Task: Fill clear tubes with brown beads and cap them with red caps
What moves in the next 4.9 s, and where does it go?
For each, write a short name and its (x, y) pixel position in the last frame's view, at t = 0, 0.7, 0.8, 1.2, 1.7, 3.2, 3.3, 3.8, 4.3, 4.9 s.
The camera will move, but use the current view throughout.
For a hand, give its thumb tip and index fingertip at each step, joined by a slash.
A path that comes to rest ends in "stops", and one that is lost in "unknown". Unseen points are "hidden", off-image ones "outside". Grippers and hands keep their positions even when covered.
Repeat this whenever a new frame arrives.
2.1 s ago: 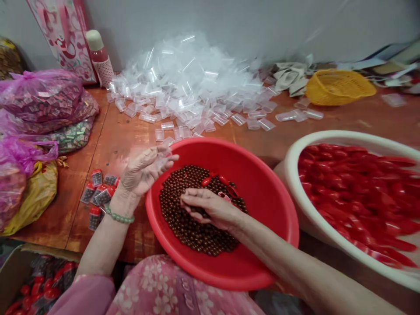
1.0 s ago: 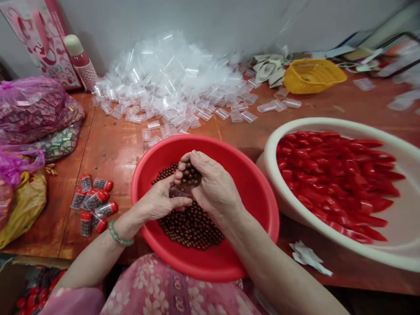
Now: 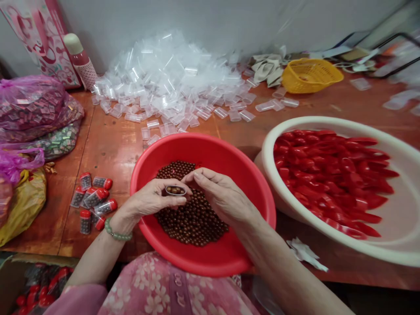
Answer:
clear plastic tube: (175, 191) (174, 191) (171, 186) (176, 193) (171, 188) (172, 193) (175, 195) (167, 183) (171, 182) (169, 174)
left hand: (190, 204)/(194, 199) (187, 201)/(187, 197) (186, 198)/(187, 195) (188, 204)/(189, 202) (184, 204)/(191, 194) (181, 207)/(193, 192) (186, 209)/(195, 195) (170, 198)/(179, 179) (179, 186)/(183, 180) (180, 182)/(182, 171)
right hand: (192, 175)/(187, 182) (185, 179)/(181, 182) (184, 181)/(180, 183) (181, 185)/(175, 184) (182, 183)/(172, 181) (177, 204)/(169, 185) (173, 203)/(163, 190) (184, 183)/(188, 195) (182, 211)/(175, 205) (188, 210)/(181, 213)

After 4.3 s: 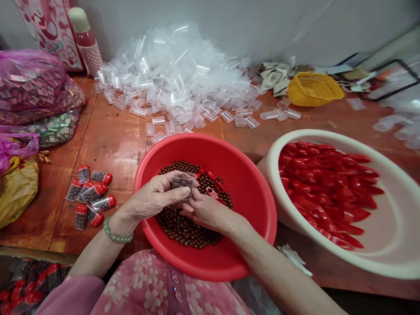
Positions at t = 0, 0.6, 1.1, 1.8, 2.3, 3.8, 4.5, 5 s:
clear plastic tube: (183, 183) (181, 174) (189, 181) (176, 173) (169, 167) (172, 170) (172, 170) (172, 175)
red cap: hidden hidden hidden hidden hidden hidden (213, 186) (190, 185)
left hand: (193, 188)/(195, 182) (194, 184)/(194, 172) (197, 187)/(203, 180) (189, 180)/(193, 171) (184, 177)/(185, 163) (173, 185)/(186, 164) (175, 185)/(188, 164) (192, 188)/(185, 173)
right hand: (183, 212)/(176, 205) (190, 211)/(182, 213) unknown

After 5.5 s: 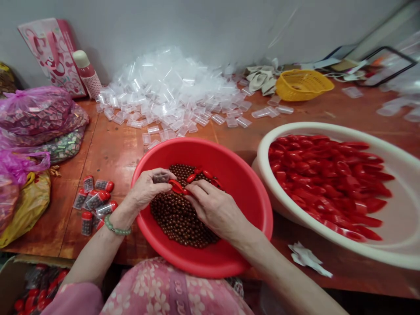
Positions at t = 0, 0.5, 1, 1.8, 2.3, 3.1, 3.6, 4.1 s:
clear plastic tube: (162, 179) (164, 179) (168, 184) (166, 184) (167, 184) (169, 184) (170, 185) (172, 203)
red cap: (177, 186) (175, 188) (177, 170) (161, 174) (162, 174) (160, 172) (160, 174) (158, 192)
left hand: (173, 189)/(176, 179) (178, 189)/(179, 182) (180, 191)/(179, 187) (178, 190)/(170, 194) (180, 194)/(174, 196) (180, 189)/(170, 195) (184, 192)/(172, 194) (169, 172)/(179, 200)
right hand: (189, 194)/(183, 192) (191, 198)/(177, 185) (184, 176)/(173, 164) (172, 176)/(163, 172) (169, 179)/(163, 175) (158, 199)/(160, 164) (161, 195)/(158, 167) (162, 206)/(161, 180)

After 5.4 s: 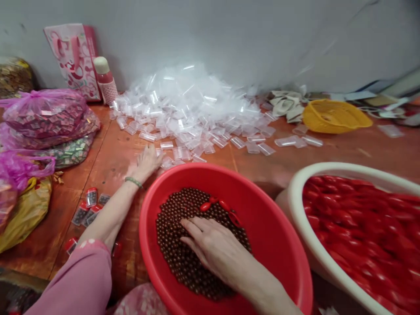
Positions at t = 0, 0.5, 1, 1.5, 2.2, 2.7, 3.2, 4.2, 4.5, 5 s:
clear plastic tube: hidden hidden (189, 214) (193, 222) (196, 225) (203, 231) (203, 235) (200, 226) (201, 224) (197, 223)
red cap: hidden hidden hidden hidden hidden hidden (234, 207) (218, 204) (242, 202) (239, 212)
handful of brown beads: hidden hidden hidden (230, 226) (218, 220) (223, 226) hidden hidden hidden hidden
red cap: hidden hidden hidden hidden hidden hidden (241, 219) (217, 215) (227, 221) (216, 226)
right hand: (185, 235)/(180, 224) (190, 218)/(191, 219) unknown

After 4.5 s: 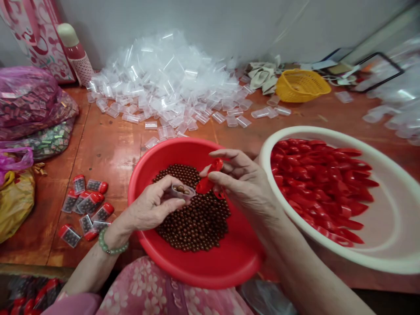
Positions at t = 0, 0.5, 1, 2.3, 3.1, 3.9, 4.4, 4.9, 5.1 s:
clear plastic tube: (182, 192) (178, 191) (170, 184) (169, 191) (163, 189) (163, 199) hidden hidden hidden
red cap: (216, 166) (214, 176) hidden (180, 177) (167, 177) (160, 181) hidden hidden hidden
red cap: (204, 186) (195, 191) hidden hidden hidden hidden hidden hidden hidden
left hand: (187, 200)/(189, 192) (192, 200)/(187, 190) (186, 193)/(181, 186) (184, 198)/(181, 189) (182, 194)/(181, 187) (174, 187)/(184, 184) unknown
right hand: (204, 174)/(208, 159) (202, 183)/(207, 170) (188, 192)/(176, 183) (189, 179)/(182, 169) (165, 199)/(170, 170) (165, 201)/(163, 174) (163, 216)/(155, 196) (219, 183)/(211, 182) (213, 183)/(206, 183)

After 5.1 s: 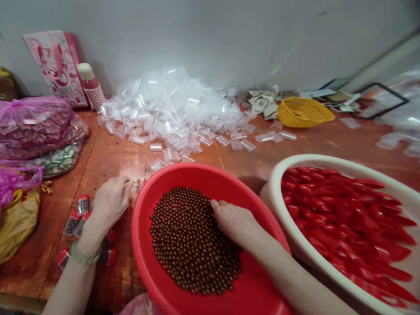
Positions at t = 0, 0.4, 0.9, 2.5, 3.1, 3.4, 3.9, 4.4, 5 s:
clear plastic tube: hidden hidden hidden hidden (164, 245) (183, 233) (190, 230) (189, 222) (185, 226)
left hand: (130, 185)/(130, 184) (160, 152)/(160, 148) (156, 158)/(158, 154) (178, 183)/(179, 188) (177, 182)/(180, 188) (186, 244)/(195, 212) (200, 246)/(203, 241) (197, 240)/(204, 229) (194, 241)/(197, 234)
right hand: (223, 212)/(215, 210) (216, 212)/(213, 213) (213, 208)/(210, 207) (170, 212)/(167, 215) (168, 263)/(157, 242) (185, 253)/(173, 230) (196, 239)/(187, 225) (197, 236)/(191, 218) (183, 238)/(197, 227)

